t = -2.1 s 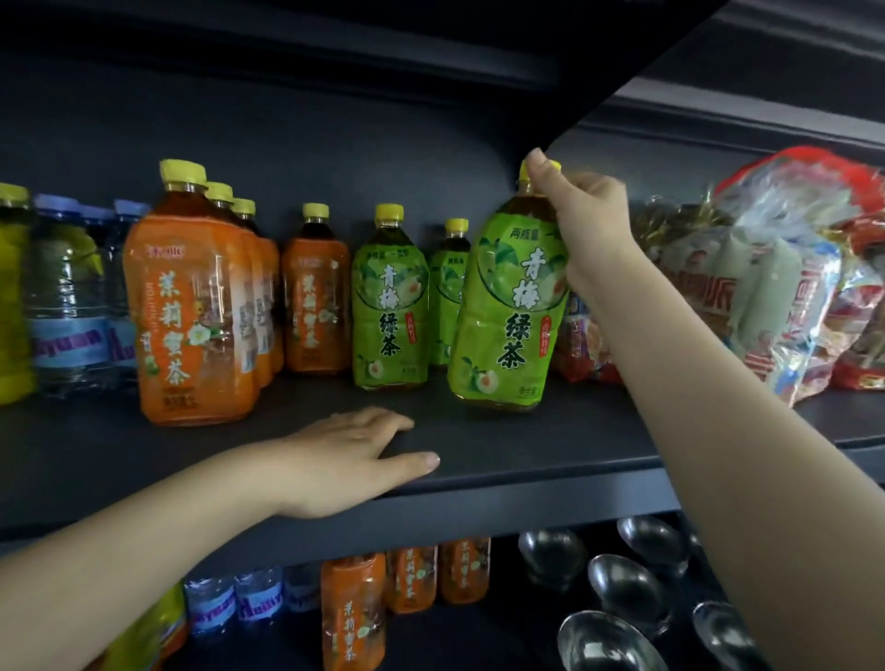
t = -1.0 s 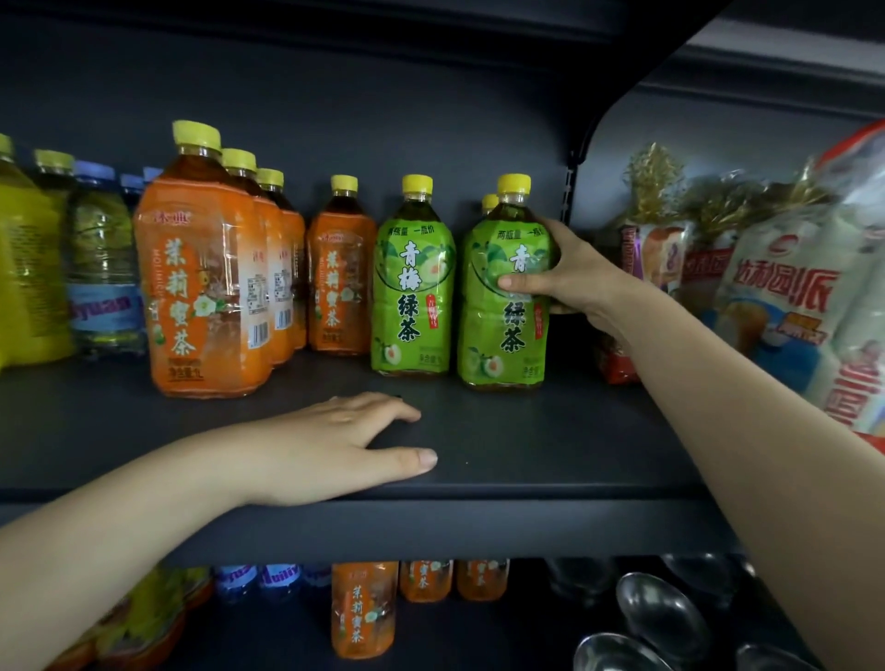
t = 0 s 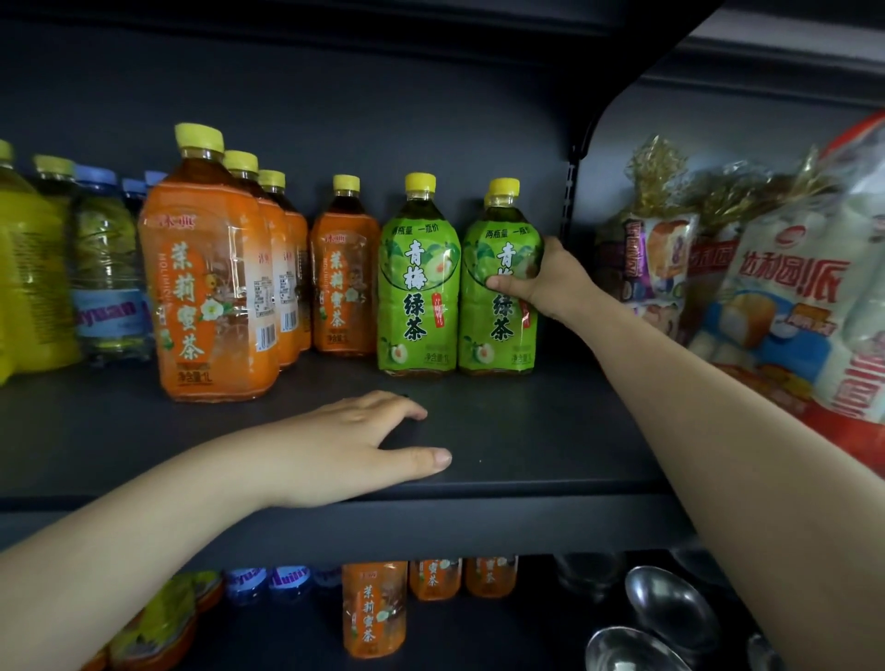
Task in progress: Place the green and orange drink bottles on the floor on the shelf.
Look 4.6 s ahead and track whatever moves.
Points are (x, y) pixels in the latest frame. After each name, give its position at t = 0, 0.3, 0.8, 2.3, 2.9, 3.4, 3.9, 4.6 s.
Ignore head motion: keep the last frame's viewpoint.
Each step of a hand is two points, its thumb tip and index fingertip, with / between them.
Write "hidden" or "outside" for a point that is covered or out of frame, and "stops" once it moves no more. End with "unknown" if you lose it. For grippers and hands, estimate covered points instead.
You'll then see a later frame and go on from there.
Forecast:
left hand: (456, 450)/(447, 406) (451, 444)/(437, 406) (396, 412)/(372, 391) unknown
right hand: (486, 281)/(524, 250) (487, 321)/(525, 300) (503, 394)/(538, 357) unknown

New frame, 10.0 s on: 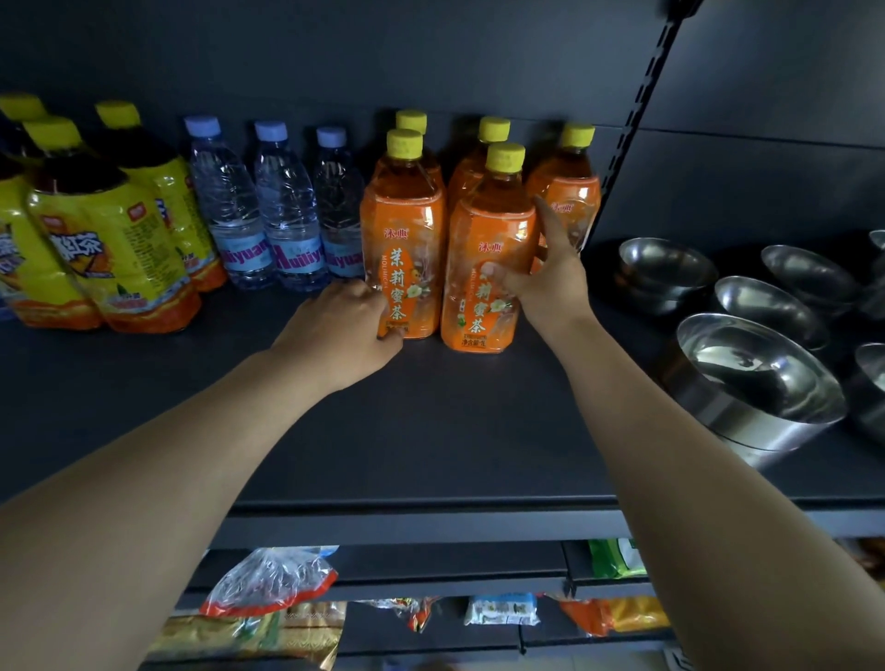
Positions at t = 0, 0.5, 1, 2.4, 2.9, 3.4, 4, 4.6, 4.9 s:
left hand: (407, 327)/(387, 307) (396, 326)/(378, 311) (381, 324)/(366, 306) unknown
right hand: (480, 264)/(537, 198) (483, 253)/(538, 188) (485, 252)/(536, 195) outside outside outside outside outside/(462, 666) outside

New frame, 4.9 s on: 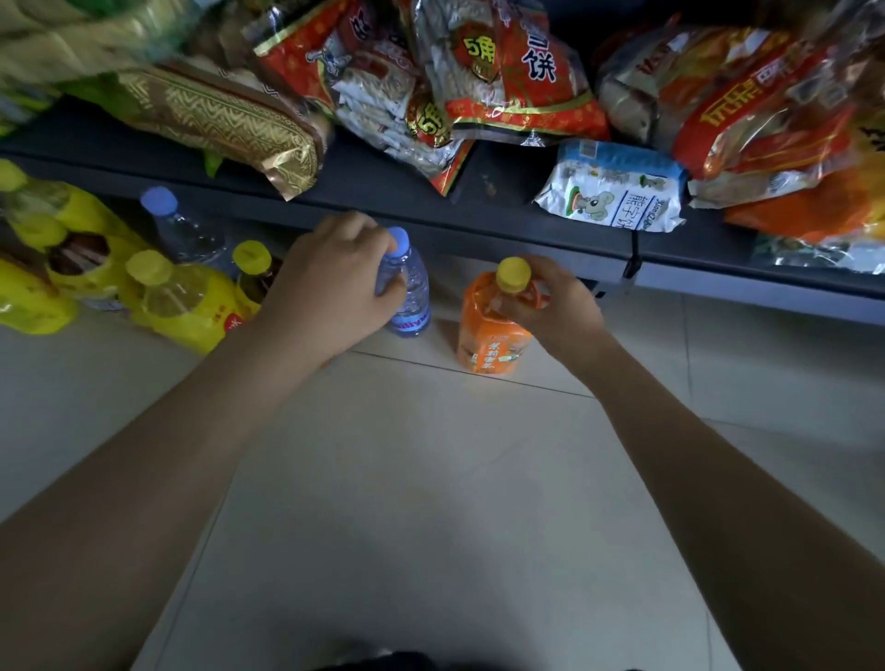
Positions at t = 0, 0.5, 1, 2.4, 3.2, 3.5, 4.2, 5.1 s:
left hand: (404, 276)/(383, 254) (395, 281)/(382, 250) (402, 235)/(376, 211) unknown
right hand: (492, 301)/(510, 259) (491, 293)/(506, 264) (510, 278)/(524, 254) unknown

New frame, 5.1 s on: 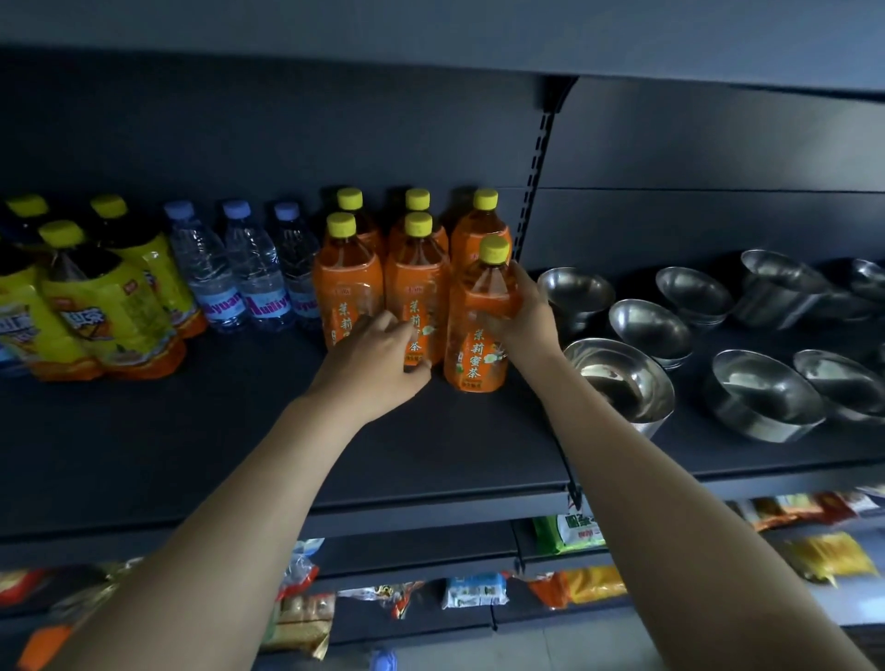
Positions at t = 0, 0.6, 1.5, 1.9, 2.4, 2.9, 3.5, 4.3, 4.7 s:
orange jasmine tea bottle: (481, 321) (488, 308) (485, 293) stops
left hand: (432, 353)/(417, 333) (422, 355)/(407, 335) (397, 360)/(385, 342) (382, 361)/(367, 337) (342, 482)/(314, 432) outside outside outside outside
right hand: (458, 309)/(501, 260) (479, 297)/(511, 247) (476, 283)/(514, 237) (486, 302)/(505, 281) (523, 439)/(540, 393) outside outside outside outside/(385, 661)

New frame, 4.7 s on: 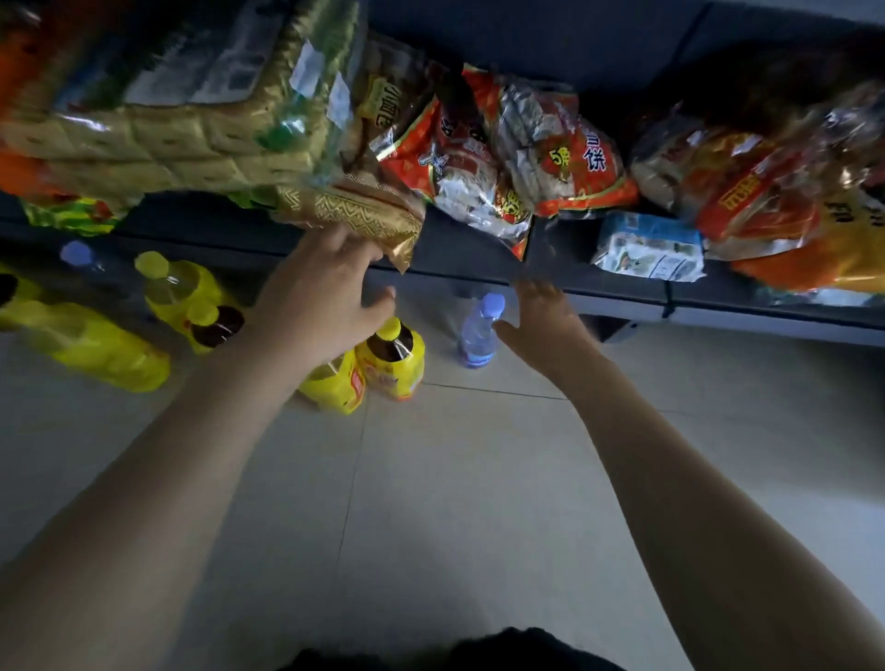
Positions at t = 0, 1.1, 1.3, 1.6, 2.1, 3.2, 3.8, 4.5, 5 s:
clear water bottle with blue cap: (480, 332) (482, 320) (489, 291) (566, 123) hidden hidden hidden hidden hidden
left hand: (391, 288)/(372, 251) (398, 284)/(385, 254) (378, 238)/(360, 202) outside unknown
right hand: (499, 320)/(512, 277) (488, 299)/(498, 276) (502, 254)/(513, 228) outside unknown

